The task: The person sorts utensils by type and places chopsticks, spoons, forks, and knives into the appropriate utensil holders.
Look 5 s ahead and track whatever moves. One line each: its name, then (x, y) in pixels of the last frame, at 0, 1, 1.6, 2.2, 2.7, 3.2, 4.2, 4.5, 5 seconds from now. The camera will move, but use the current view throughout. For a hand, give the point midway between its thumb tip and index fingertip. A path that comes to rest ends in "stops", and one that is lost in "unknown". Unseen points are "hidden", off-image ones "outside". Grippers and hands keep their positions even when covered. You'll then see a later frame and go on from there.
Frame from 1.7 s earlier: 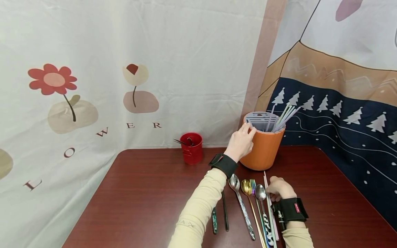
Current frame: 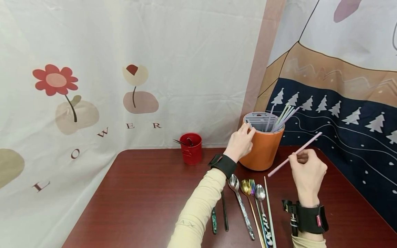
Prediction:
pink chopstick: (295, 154) (313, 149) (298, 124) (290, 118) stops
pale green chopstick: (270, 212) (270, 212) (270, 212) (270, 212) (270, 212) (270, 212) (279, 200) (284, 180) (319, 152)
right hand: (298, 155) (312, 144) (296, 125) (281, 146) (276, 176) (273, 195) (283, 188) (291, 174) (321, 151)

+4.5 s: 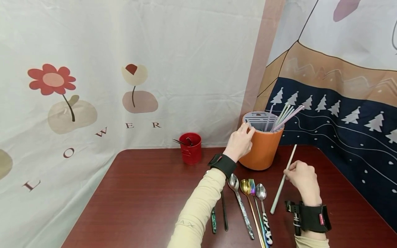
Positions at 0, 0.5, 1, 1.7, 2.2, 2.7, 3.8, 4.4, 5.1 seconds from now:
pale green chopstick: (283, 179) (318, 151) (320, 148) (293, 118) (287, 115) (282, 118) hidden hidden hidden
spoon with black-and-white handle: (264, 214) (264, 214) (264, 214) (264, 214) (264, 214) (264, 214) (265, 214) (265, 214) (270, 194)
right hand: (290, 173) (320, 150) (323, 143) (292, 121) (285, 123) (279, 128) (267, 204) (265, 204) (271, 187)

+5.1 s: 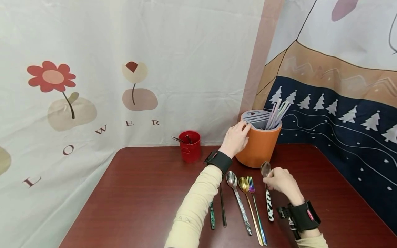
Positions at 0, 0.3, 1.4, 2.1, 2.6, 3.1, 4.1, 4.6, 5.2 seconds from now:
spoon with black-and-white handle: (268, 192) (271, 169) (268, 125) hidden hidden hidden hidden hidden hidden
iridescent fork: (257, 209) (257, 209) (257, 209) (257, 209) (257, 209) (256, 210) (261, 205) (263, 185) (276, 159)
right hand: (269, 184) (276, 164) (271, 123) (267, 135) (261, 158) (257, 192) (262, 197) (266, 179) (280, 159)

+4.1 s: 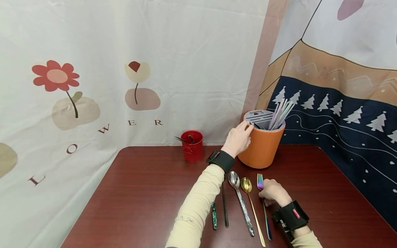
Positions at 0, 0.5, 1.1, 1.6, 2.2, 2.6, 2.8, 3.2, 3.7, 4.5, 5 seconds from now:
iridescent fork: (264, 206) (266, 186) (279, 160) (303, 149) (286, 125) (265, 124) hidden hidden hidden hidden hidden
gold spoon: (254, 210) (254, 210) (254, 210) (254, 210) (254, 210) (254, 210) (254, 210) (254, 210) (254, 210) (255, 211) (257, 194)
right hand: (265, 198) (269, 180) (284, 159) (303, 149) (287, 125) (271, 127) (269, 129) (268, 136) (258, 158) (253, 201) (259, 186)

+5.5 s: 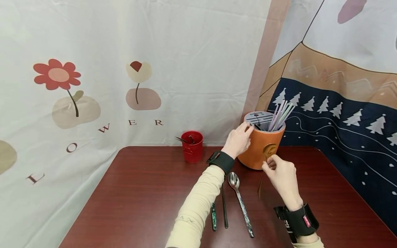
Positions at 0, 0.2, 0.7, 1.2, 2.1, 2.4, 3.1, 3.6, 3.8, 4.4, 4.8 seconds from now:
gold spoon: (265, 169) (273, 156) (290, 127) (273, 125) (262, 124) stops
spoon with grey marbled handle: (242, 204) (242, 204) (242, 204) (242, 204) (242, 204) (242, 204) (242, 204) (243, 204) (241, 205) (237, 186) (243, 148)
left hand: (255, 132) (254, 132) (254, 132) (254, 133) (252, 132) (243, 136) (236, 192) (243, 200) (241, 198) (237, 184) (244, 151)
right hand: (268, 164) (276, 154) (294, 127) (271, 126) (272, 133) (266, 134) stops

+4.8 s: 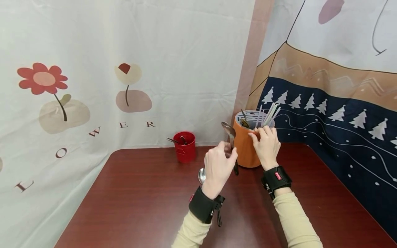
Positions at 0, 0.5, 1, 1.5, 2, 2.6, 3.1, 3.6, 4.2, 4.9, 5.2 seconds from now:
spoon with grey marbled handle: (233, 147) (237, 124) (244, 122) (249, 119) (247, 124) stops
spoon with green patterned handle: (202, 177) (202, 177) (202, 177) (202, 177) (202, 177) (202, 177) (202, 177) (202, 177) (206, 198) (206, 198) (206, 195)
left hand: (234, 149) (241, 125) (245, 123) (248, 123) (241, 135) (226, 155) (212, 174) (204, 189) (206, 189) (207, 188) (207, 185)

